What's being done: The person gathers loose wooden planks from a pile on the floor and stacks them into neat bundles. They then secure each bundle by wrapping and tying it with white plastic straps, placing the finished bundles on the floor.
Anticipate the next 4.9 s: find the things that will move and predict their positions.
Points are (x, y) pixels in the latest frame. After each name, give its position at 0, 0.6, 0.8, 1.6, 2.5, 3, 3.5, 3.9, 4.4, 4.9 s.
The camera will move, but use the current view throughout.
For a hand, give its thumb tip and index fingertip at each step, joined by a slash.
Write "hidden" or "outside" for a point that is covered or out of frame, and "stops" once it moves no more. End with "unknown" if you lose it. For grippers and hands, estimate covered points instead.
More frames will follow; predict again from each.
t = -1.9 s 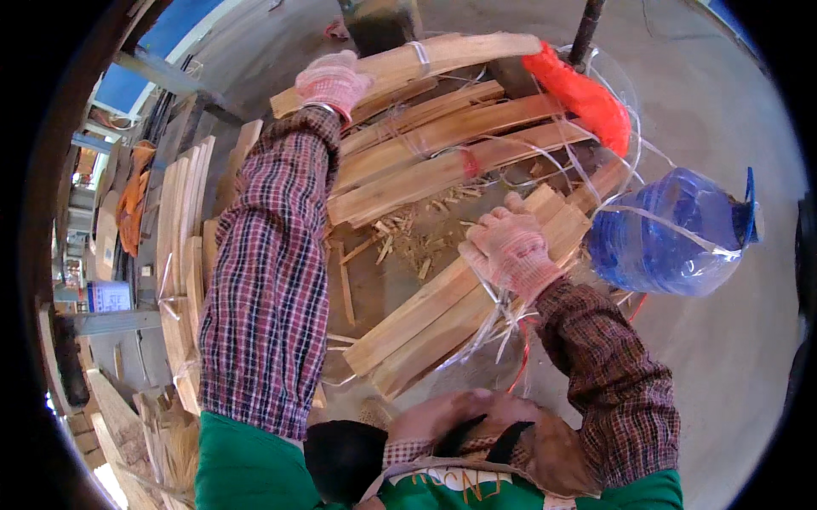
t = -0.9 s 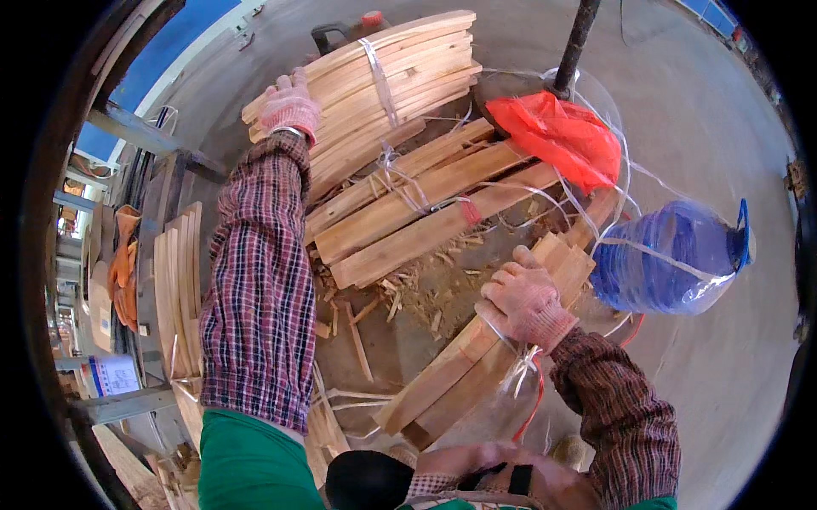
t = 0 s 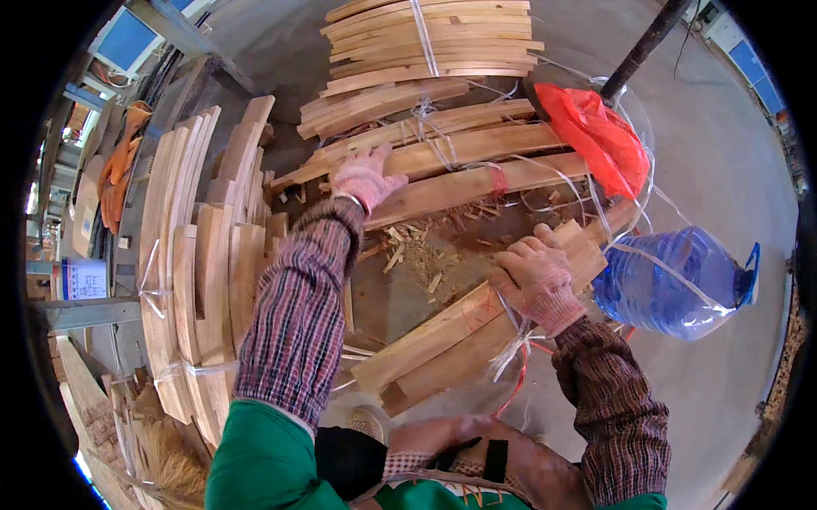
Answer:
narrow bundle of planks tied with white strap: (447, 153) (464, 173) (456, 220) (432, 315) (428, 311) (419, 316) (422, 323) (420, 319) (440, 354) (433, 369)
left hand: (400, 182)/(384, 147) (389, 192)/(362, 168) (350, 216)/(353, 210) (332, 290)/(384, 315) (330, 287)/(383, 312) (330, 290)/(385, 313) (332, 297)/(388, 314) (331, 292)/(386, 310) (368, 339)/(405, 324) (406, 407)/(400, 321)
right hand: (495, 274)/(506, 269) (491, 272)/(503, 267) (488, 267)/(499, 262) (520, 268)/(525, 248) (521, 268)/(526, 245) (521, 266)/(525, 245) (521, 266)/(525, 245) (520, 265)/(525, 246) (513, 277)/(517, 256) (436, 373)/(425, 333)

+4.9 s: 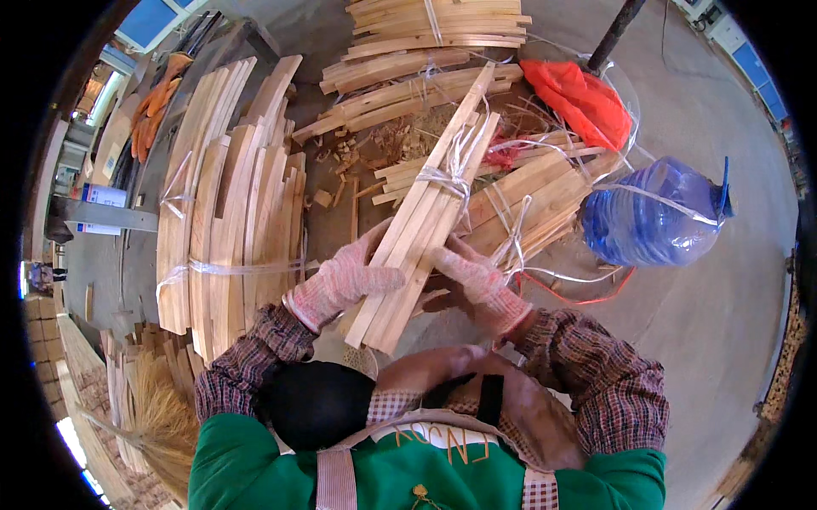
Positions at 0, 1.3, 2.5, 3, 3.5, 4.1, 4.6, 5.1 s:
narrow bundle of planks tied with white strap: (430, 217) (461, 132) (472, 415) outside outside outside stops
left hand: (404, 277)/(403, 220) (447, 141)/(424, 123) (438, 475)/(548, 432) outside unknown
right hand: (433, 251)/(425, 235) (492, 245)/(489, 219) outside/(636, 492) unknown

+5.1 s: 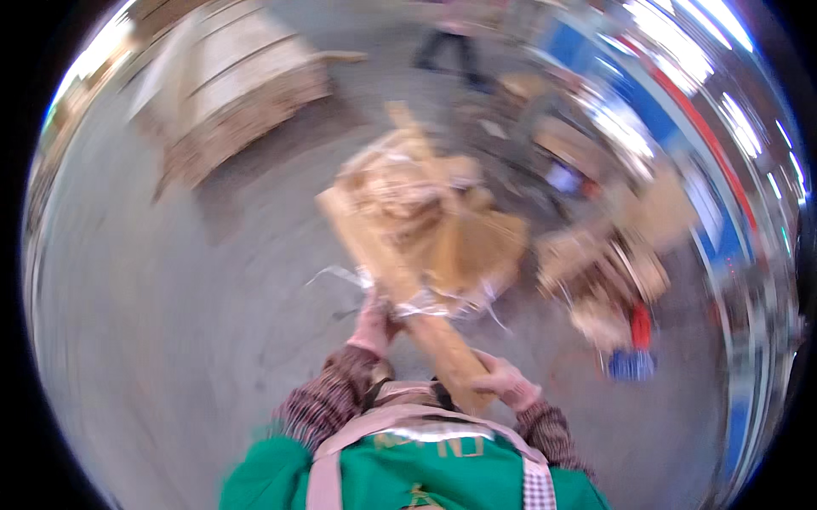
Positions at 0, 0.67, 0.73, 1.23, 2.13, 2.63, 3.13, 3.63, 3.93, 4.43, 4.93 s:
narrow bundle of planks tied with white strap: (406, 301) (525, 373) (532, 376) (584, 378) (602, 312) (590, 308) (613, 290) stops
left hand: (380, 284)/(401, 283) (577, 357)/(576, 366) (587, 360)/(585, 371) (629, 378)/(617, 391) (667, 314)/(655, 317) (645, 308)/(632, 301) (649, 283)/(648, 272) (617, 330)/(607, 323) (633, 327)/(621, 323) (647, 337)/(632, 332) (624, 352)/(609, 344)
right hand: (470, 385)/(461, 353) (590, 446)/(579, 430) (601, 446)/(588, 432) (637, 393)/(626, 392) (666, 317)/(652, 326) (652, 337)/(646, 332) (637, 355)/(633, 349) (634, 359)/(629, 362) (653, 349)/(646, 349) (659, 349)/(655, 351) (657, 359)/(649, 360)

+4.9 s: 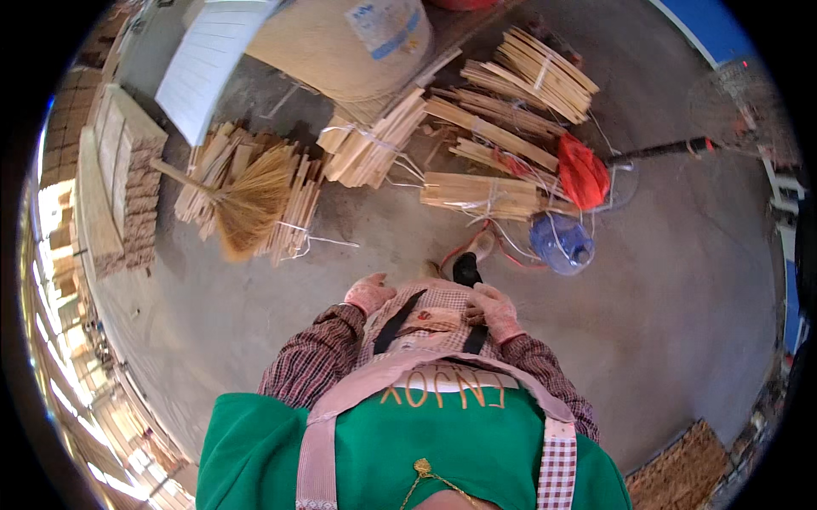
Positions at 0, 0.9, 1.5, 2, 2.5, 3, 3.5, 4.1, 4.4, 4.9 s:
left hand: (391, 290)/(381, 274) (428, 250)/(432, 245) (452, 203)/(441, 189) (440, 250)/(439, 243) (444, 324)/(442, 324) (436, 329)/(439, 330) (319, 356)/(318, 346) (197, 334)/(201, 329) (233, 364)/(236, 361) (197, 342)/(202, 346)
right hand: (474, 292)/(475, 286) (456, 311)/(456, 318) (520, 209)/(539, 198) (510, 228)/(521, 217) (482, 283)/(489, 273) (523, 308)/(530, 297) (422, 298)/(429, 288) (318, 258)/(326, 254) (239, 272)/(247, 264) (207, 256)/(210, 254)

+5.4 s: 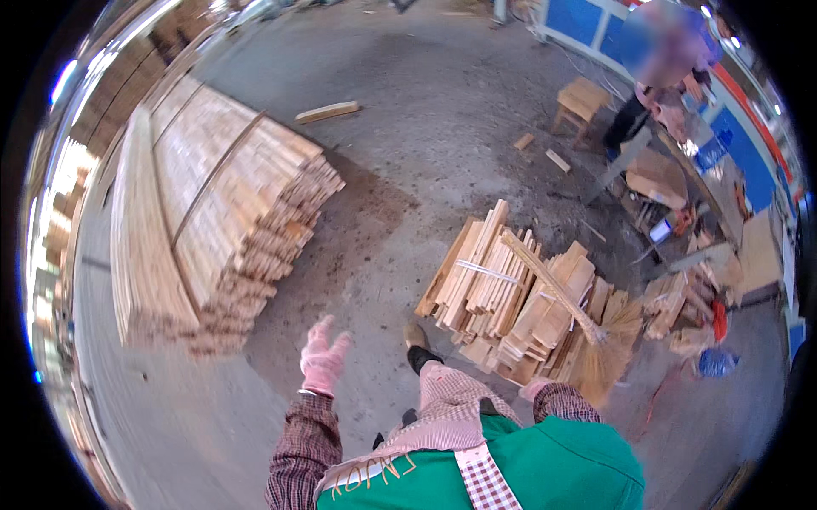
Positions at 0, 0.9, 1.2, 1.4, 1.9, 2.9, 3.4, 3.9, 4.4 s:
small rectangular wooden block: (523, 142) (523, 142) (523, 142) (523, 142) (523, 141) (380, 284) (366, 406) (489, 483) (611, 475)
left hand: (346, 334)/(327, 316) (343, 153)/(335, 144) (339, 156)/(331, 150) (328, 177)/(317, 181) (384, 190)/(371, 195) (400, 154)/(403, 154) (377, 379)/(404, 386) (476, 468)/(496, 466) (596, 476)/(598, 462)
right hand: (518, 388)/(524, 386) (435, 213)/(443, 227) (476, 193)/(488, 207) (494, 175)/(506, 185) (517, 147)/(528, 154) (365, 278)/(365, 289) (355, 406)/(364, 415) (494, 474)/(505, 474) (611, 481)/(618, 478)

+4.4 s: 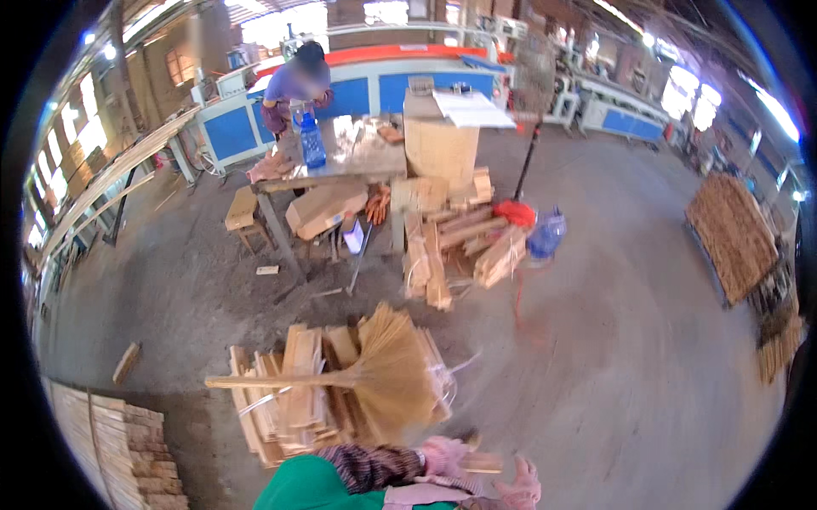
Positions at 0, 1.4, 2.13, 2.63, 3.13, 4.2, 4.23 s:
small rectangular wooden block: (477, 463) (490, 250) (476, 264) (477, 263) (477, 265) (477, 261) (473, 258)
left hand: (463, 477)/(460, 461) (498, 251)/(484, 253) (481, 267)/(468, 263) stops
right hand: (492, 463)/(509, 447) (532, 264)/(525, 271) (497, 271)/(489, 278) (497, 265)/(491, 273) (511, 262)/(514, 265) (507, 255)/(506, 257) (505, 252)/(504, 255)

